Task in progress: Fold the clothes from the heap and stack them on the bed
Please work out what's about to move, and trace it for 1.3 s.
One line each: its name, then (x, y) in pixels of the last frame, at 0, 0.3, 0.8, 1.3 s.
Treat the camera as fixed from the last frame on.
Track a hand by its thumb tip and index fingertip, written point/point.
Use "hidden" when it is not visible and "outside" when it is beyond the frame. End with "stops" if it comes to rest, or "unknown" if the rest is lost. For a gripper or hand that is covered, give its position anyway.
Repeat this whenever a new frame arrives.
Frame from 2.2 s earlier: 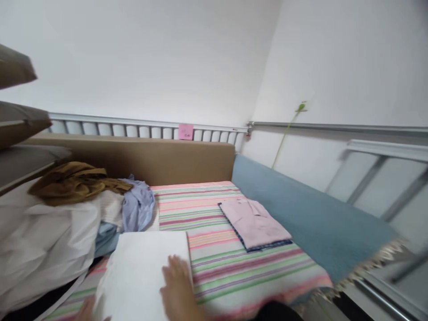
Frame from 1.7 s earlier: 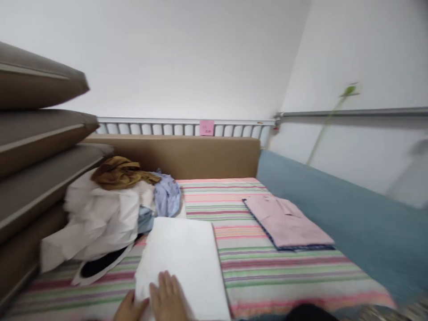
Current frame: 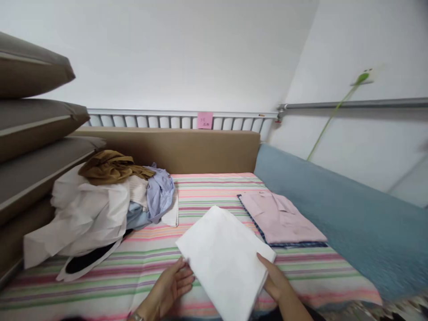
folded white garment: (226, 257) (223, 253) (280, 204) (282, 217)
left hand: (182, 257)/(189, 263) (196, 247)/(193, 250) (245, 180)/(240, 179) (255, 197)/(252, 195)
right hand: (256, 254)/(250, 254) (256, 252)/(253, 253) (322, 205)/(313, 202) (305, 228)/(306, 228)

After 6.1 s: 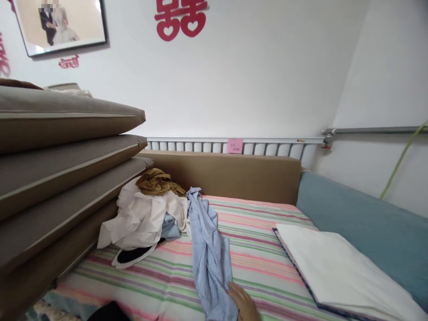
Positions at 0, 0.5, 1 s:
blue striped shirt: (210, 259) (221, 269) (196, 276)

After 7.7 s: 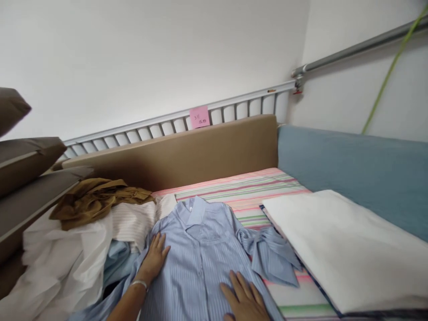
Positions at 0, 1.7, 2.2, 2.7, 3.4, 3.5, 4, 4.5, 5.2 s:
blue striped shirt: (197, 263) (205, 257) (201, 258) (196, 262) (190, 263) (194, 262) (198, 264) (198, 261) (198, 259)
left hand: (168, 250)/(169, 241) (189, 204)/(185, 203) (177, 208)/(175, 206) (171, 221)/(173, 225) (168, 226)/(173, 227) (165, 221)/(169, 222) (169, 217)/(168, 216) (187, 209)/(187, 213) (170, 203)/(172, 200)

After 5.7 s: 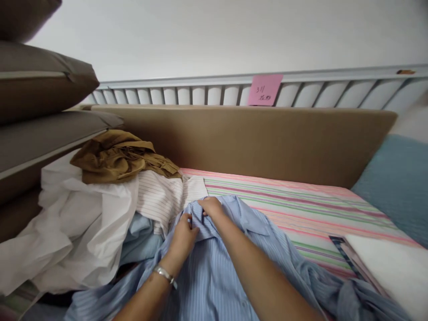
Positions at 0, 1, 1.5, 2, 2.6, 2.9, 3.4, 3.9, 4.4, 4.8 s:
blue striped shirt: (217, 272) (223, 271) (230, 268) (229, 273) outside outside outside outside outside outside
left hand: (196, 228)/(194, 220) (190, 222)/(197, 214) (218, 258)/(224, 246) (225, 261)/(226, 243) outside outside outside outside (290, 277)/(283, 257) (294, 249)/(290, 251)
right hand: (198, 199)/(201, 208) (224, 203)/(221, 193) (239, 195)/(237, 196) (237, 195)/(241, 191) outside/(393, 310) (395, 311)/(372, 297) outside outside/(373, 288) outside outside

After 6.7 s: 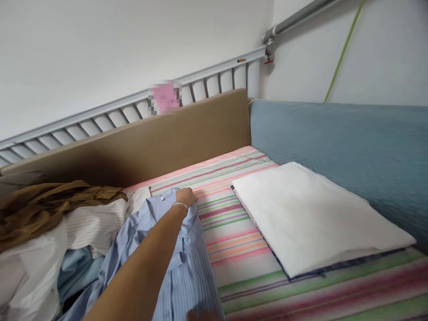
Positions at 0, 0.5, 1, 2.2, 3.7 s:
blue striped shirt: (171, 263) (170, 262) (167, 279) outside outside
left hand: (198, 194)/(193, 194) (190, 190)/(189, 192) (188, 195)/(190, 187) outside outside/(75, 310)

